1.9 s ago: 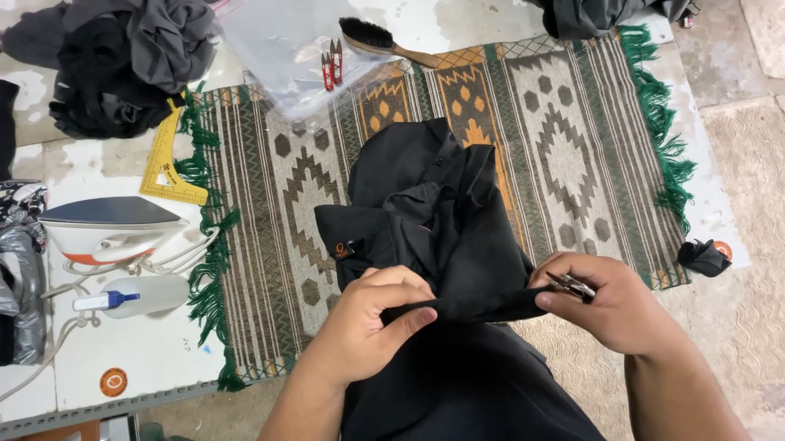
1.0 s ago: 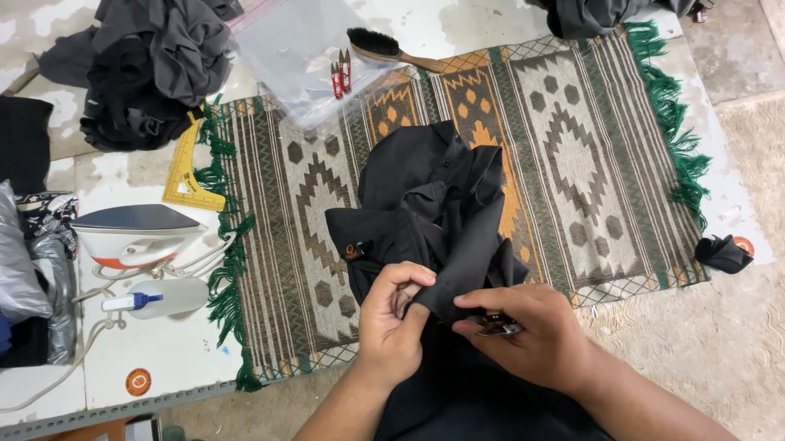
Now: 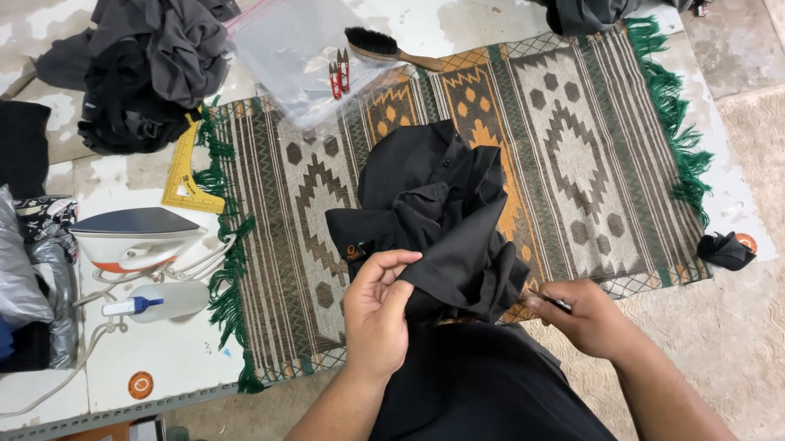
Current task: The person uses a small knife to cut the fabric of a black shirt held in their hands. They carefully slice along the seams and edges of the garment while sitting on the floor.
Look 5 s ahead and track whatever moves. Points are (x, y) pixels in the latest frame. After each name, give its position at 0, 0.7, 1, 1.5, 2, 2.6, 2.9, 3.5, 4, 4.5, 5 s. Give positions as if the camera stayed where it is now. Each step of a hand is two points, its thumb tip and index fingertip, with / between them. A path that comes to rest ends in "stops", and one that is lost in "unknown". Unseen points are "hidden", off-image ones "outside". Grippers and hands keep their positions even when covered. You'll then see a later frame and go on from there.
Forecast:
black shirt: (432, 225) (439, 230) (425, 230) (423, 231) (420, 235) (422, 239) (423, 238) (424, 235) (425, 240) (482, 224) (512, 224)
metal thread snips: (553, 301) (532, 265) (512, 271) (531, 258) (535, 277) (488, 316) (499, 300) (528, 296) (562, 318) (596, 302) (637, 309)
left hand: (414, 273)/(420, 259) (448, 322)/(443, 340) (412, 294)/(405, 320) (454, 317)/(411, 293) (454, 319)/(447, 300) (457, 327)/(460, 303) (460, 327)/(460, 303) (448, 316)/(448, 292) (451, 327)/(463, 281) (511, 320)/(511, 287) (544, 330)/(549, 299)
right hand: (526, 302)/(556, 322) (511, 278)/(524, 297) (491, 289)/(495, 297) (494, 304)/(488, 264) (494, 303)/(487, 272) (470, 316)/(470, 316) (476, 306)/(481, 310) (503, 301)/(513, 313) (557, 341)/(549, 346) (581, 313)/(594, 324) (604, 314)/(600, 280)

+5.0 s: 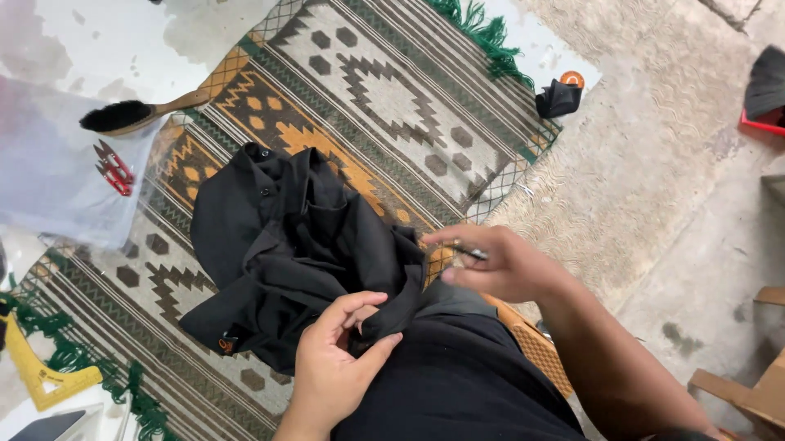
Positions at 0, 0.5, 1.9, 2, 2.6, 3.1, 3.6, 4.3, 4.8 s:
black shirt: (304, 260) (269, 296) (169, 394) (165, 399) (163, 405) (163, 415) (159, 419) (189, 379) (183, 382)
metal thread snips: (469, 251) (411, 284) outside outside (300, 404) (302, 407) (296, 412) (324, 342) (336, 290)
left hand: (397, 335)/(387, 301) (353, 371)/(357, 389) outside outside (240, 423)/outside (239, 430)/outside (232, 434)/outside (239, 427)/outside outside
right hand: (445, 276)/(425, 245) (389, 304)/(420, 307) outside outside (298, 424)/(275, 407) (302, 431)/(280, 413) (289, 434)/(275, 418) (308, 388)/(308, 360) (333, 352)/(347, 315)

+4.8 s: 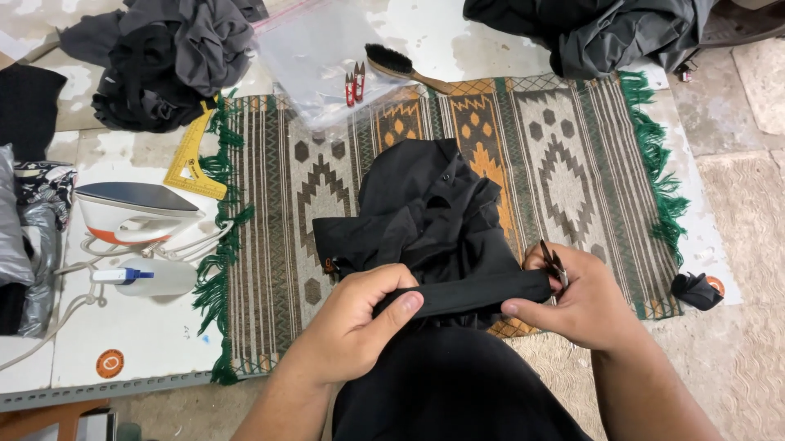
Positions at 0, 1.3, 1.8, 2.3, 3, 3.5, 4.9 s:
metal thread snips: (554, 268) (508, 300) (564, 242) (582, 233) (589, 196) (491, 343) (513, 292)
left hand: (419, 293)/(403, 318) (450, 328)/(448, 318) (419, 330)/(390, 317) (392, 281)/(370, 305) (411, 315)/(424, 266) (397, 290)/(397, 253) (421, 291)/(398, 231)
right hand: (506, 306)/(543, 290) (478, 308)/(493, 319) (541, 251)/(534, 270) (560, 238)/(558, 262) (575, 184)/(559, 180) (449, 310)/(451, 299) (467, 298)/(473, 291)

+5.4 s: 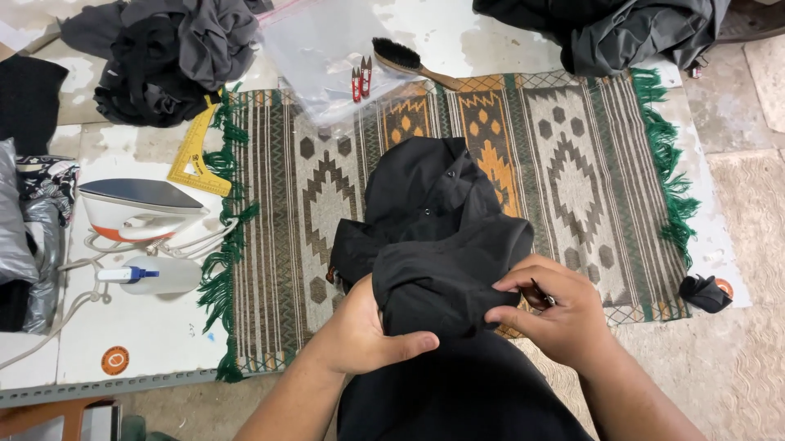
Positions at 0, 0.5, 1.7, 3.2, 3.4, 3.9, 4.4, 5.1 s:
metal thread snips: (540, 295) (519, 324) (533, 273) (494, 317) stops
left hand: (436, 336)/(436, 270) (422, 296)/(426, 273) (437, 296)/(454, 285) (390, 292)/(440, 272) (391, 296)/(443, 274) (397, 300)/(452, 282) (400, 300)/(453, 283) (390, 299)/(436, 276)
right hand: (486, 318)/(496, 292) (479, 312)/(484, 304) (511, 284)/(508, 288) (475, 318)/(493, 301) (476, 321)/(494, 304) (474, 321)/(491, 305) stops

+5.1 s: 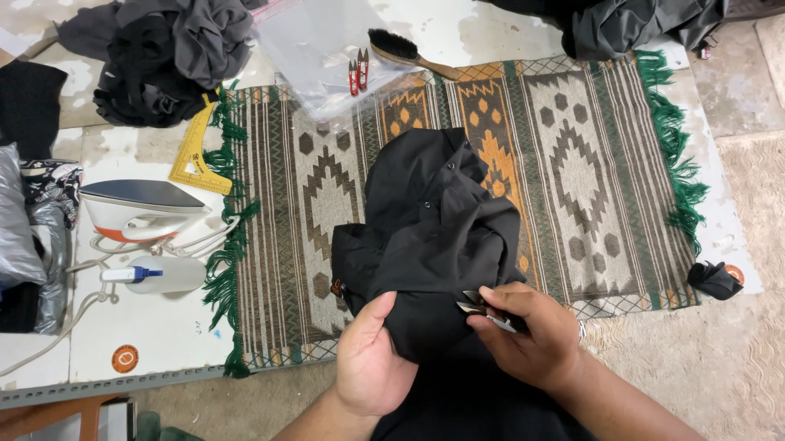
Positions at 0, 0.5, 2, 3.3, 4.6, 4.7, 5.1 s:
metal thread snips: (491, 314) (484, 308) (519, 293) (487, 285) (480, 308) stops
left hand: (387, 294)/(434, 269) (395, 297)/(436, 281) (399, 277)/(424, 267) (448, 309)/(432, 253) (433, 293)/(429, 256) stops
right hand: (472, 319)/(487, 295) (469, 311)/(486, 294) (486, 280)/(487, 289) (461, 293)/(467, 298) (468, 318)/(480, 297) stops

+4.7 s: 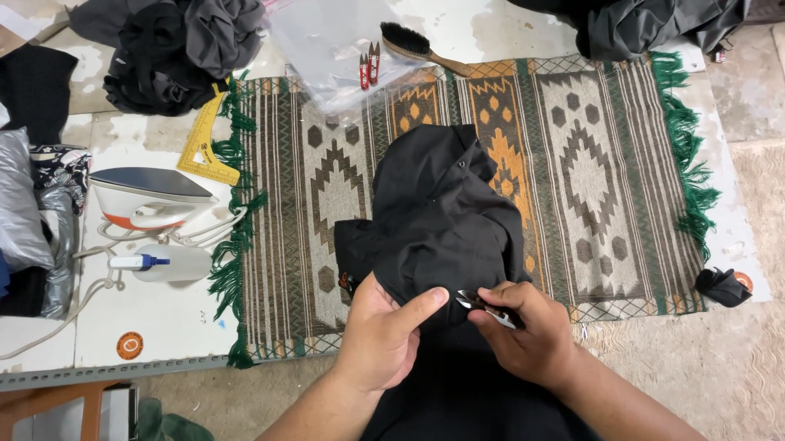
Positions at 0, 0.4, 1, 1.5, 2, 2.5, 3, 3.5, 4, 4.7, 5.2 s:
metal thread snips: (488, 307) (487, 307) (484, 308) (482, 307) (520, 301) (512, 293) (549, 303) (524, 287) (520, 325) (538, 298) (557, 282)
left hand: (444, 292)/(441, 252) (447, 294)/(443, 255) (446, 296)/(444, 265) (445, 297)/(442, 262) (443, 295)/(435, 248) (442, 299)/(435, 257) (424, 323)/(433, 295) (464, 329)/(451, 313) (443, 302)/(448, 285) (445, 297)/(449, 287) (443, 298)/(452, 265)
right hand: (475, 316)/(489, 296) (472, 314)/(488, 294) (469, 314)/(487, 298) (466, 315)/(485, 299) (510, 311)/(518, 283) (481, 287)/(477, 282) (524, 302)/(550, 323) (494, 289)/(496, 288) (466, 343)/(479, 289) (500, 297)/(507, 306) (517, 290)/(517, 295)

